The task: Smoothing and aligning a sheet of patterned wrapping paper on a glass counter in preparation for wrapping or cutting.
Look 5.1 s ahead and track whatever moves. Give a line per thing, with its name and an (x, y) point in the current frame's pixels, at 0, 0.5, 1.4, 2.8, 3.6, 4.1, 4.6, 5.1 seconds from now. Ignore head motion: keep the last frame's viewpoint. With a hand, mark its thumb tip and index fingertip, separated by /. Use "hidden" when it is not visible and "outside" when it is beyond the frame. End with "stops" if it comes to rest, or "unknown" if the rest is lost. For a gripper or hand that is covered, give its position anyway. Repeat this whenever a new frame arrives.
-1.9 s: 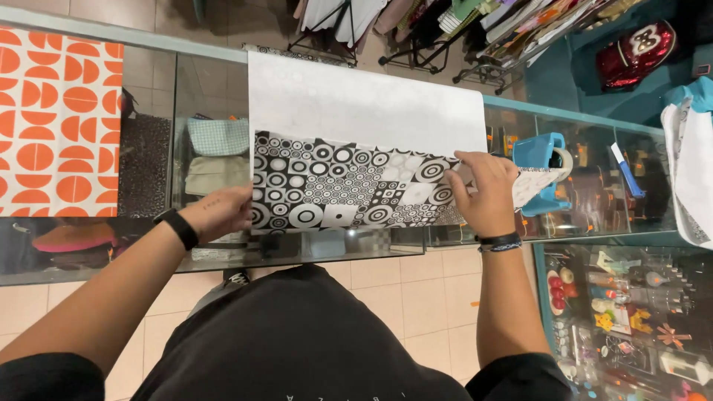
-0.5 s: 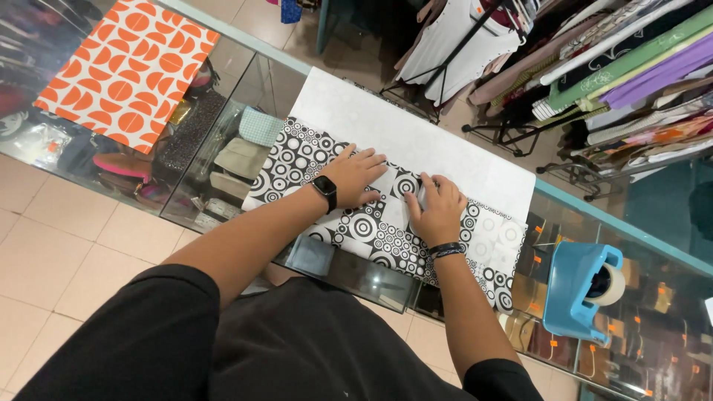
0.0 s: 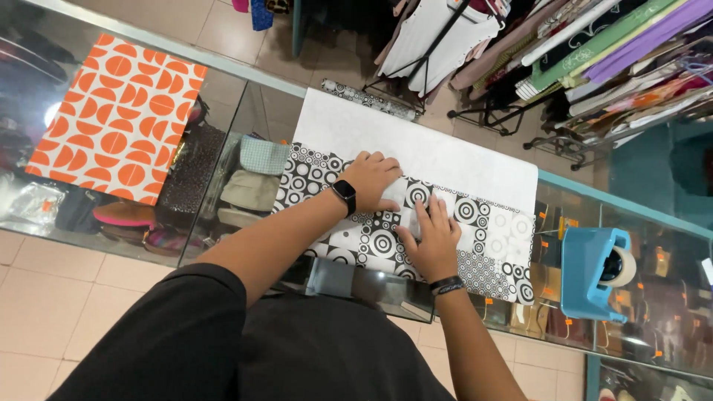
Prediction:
black-and-white circle-patterned wrapping paper sheet: (410, 198) (405, 192) (405, 182) (401, 181) (405, 177) (407, 174) (406, 178) (408, 171)
left hand: (400, 210)/(397, 175) (403, 202)/(405, 177) (403, 193)/(410, 175) (402, 205)/(417, 169) (408, 194)/(424, 168) (410, 207)/(429, 175) stops
right hand: (397, 225)/(418, 201) (375, 266)/(401, 239) (371, 279)/(393, 254) (337, 264)/(380, 238) (366, 228)/(409, 205) (324, 281)/(378, 249) (246, 268)/(264, 221) (274, 271)/(299, 228)

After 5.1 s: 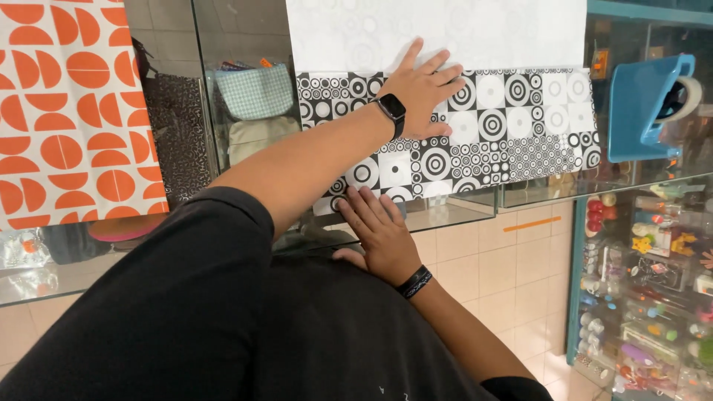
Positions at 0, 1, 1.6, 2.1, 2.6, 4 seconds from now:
black-and-white circle-patterned wrapping paper sheet: (443, 89) (421, 95) (442, 97) (463, 100) (470, 99) (473, 106)
left hand: (453, 133)/(465, 80) (450, 134)/(455, 85) (446, 131)/(452, 85) (454, 137)/(460, 87) (452, 179)/(468, 141) (330, 224)/(347, 215)
right hand: (332, 254)/(340, 202) (517, 182)/(553, 168) (473, 192)/(513, 160) (423, 216)/(451, 158) (426, 245)/(457, 191) (547, 191)/(577, 174)

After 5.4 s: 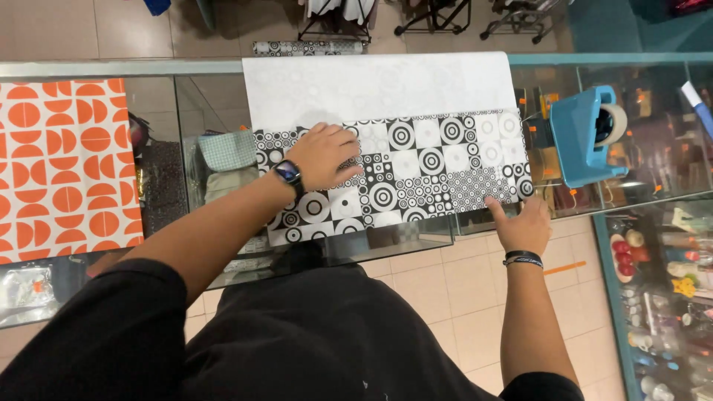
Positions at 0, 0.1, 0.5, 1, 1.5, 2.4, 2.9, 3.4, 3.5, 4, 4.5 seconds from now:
black-and-white circle-patterned wrapping paper sheet: (388, 140) (390, 143) (376, 142) (374, 139) (374, 124) (373, 125) (389, 132) (404, 143) (407, 142) (405, 150) (390, 141)
left hand: (364, 170)/(353, 156) (378, 161)/(375, 130) (391, 156)/(387, 122) (391, 181)/(404, 140) (384, 252)/(396, 211) (366, 280)/(398, 229) (306, 286)/(312, 239) (297, 276)/(285, 242) (295, 270)/(285, 245) (307, 239)/(300, 234) (404, 154)/(399, 130)
right hand: (483, 203)/(523, 203) (486, 202)/(520, 200) (424, 203)/(449, 186) (383, 175)/(410, 151) (370, 182)/(390, 150) (420, 225)/(465, 203) (476, 205)/(527, 194) (486, 203)/(537, 191) (490, 209)/(529, 191) (433, 244)/(441, 206) (414, 253)/(440, 209)

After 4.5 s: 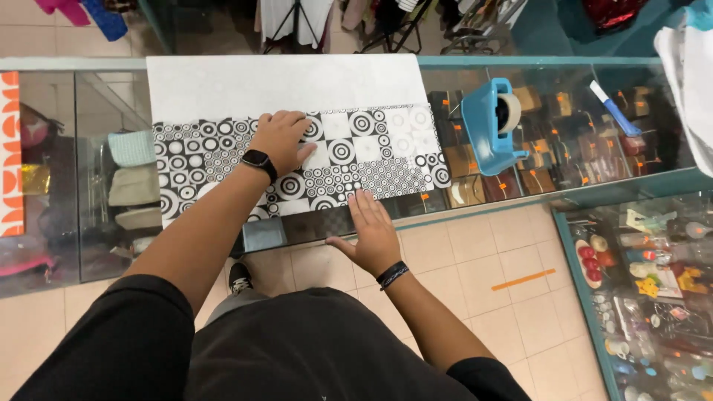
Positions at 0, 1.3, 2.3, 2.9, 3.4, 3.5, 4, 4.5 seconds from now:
black-and-white circle-patterned wrapping paper sheet: (295, 131) (286, 146) (302, 168) (273, 140) (256, 112) (257, 107) (282, 109) (296, 112)
left hand: (315, 146)/(309, 124) (330, 176)/(319, 139) (312, 194)/(314, 175) (257, 173)/(271, 172) (180, 160)/(204, 158) (170, 160)/(196, 158) (168, 168)/(149, 145) (222, 151)/(209, 121)
right hand: (326, 242)/(350, 197) (339, 234)/(340, 233) (355, 253)/(357, 250) (356, 184)/(356, 184) (337, 104)/(340, 103) (332, 91)/(337, 89) (316, 76)/(315, 71) (306, 87)/(308, 80)

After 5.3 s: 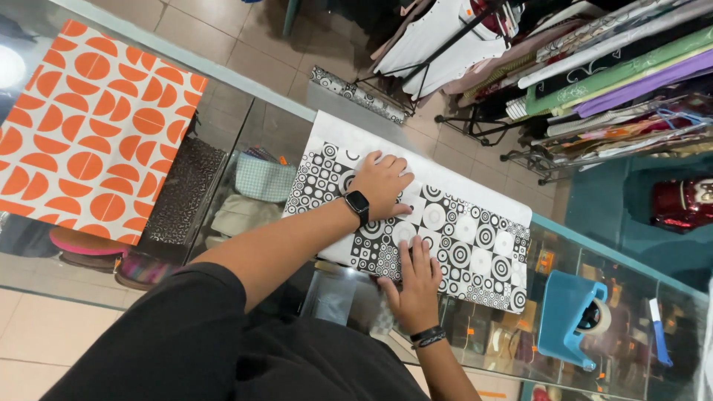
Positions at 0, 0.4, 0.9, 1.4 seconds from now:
right hand: (379, 278)/(403, 242) (370, 302)/(398, 268) (368, 309)/(393, 279) (367, 308)/(397, 279)

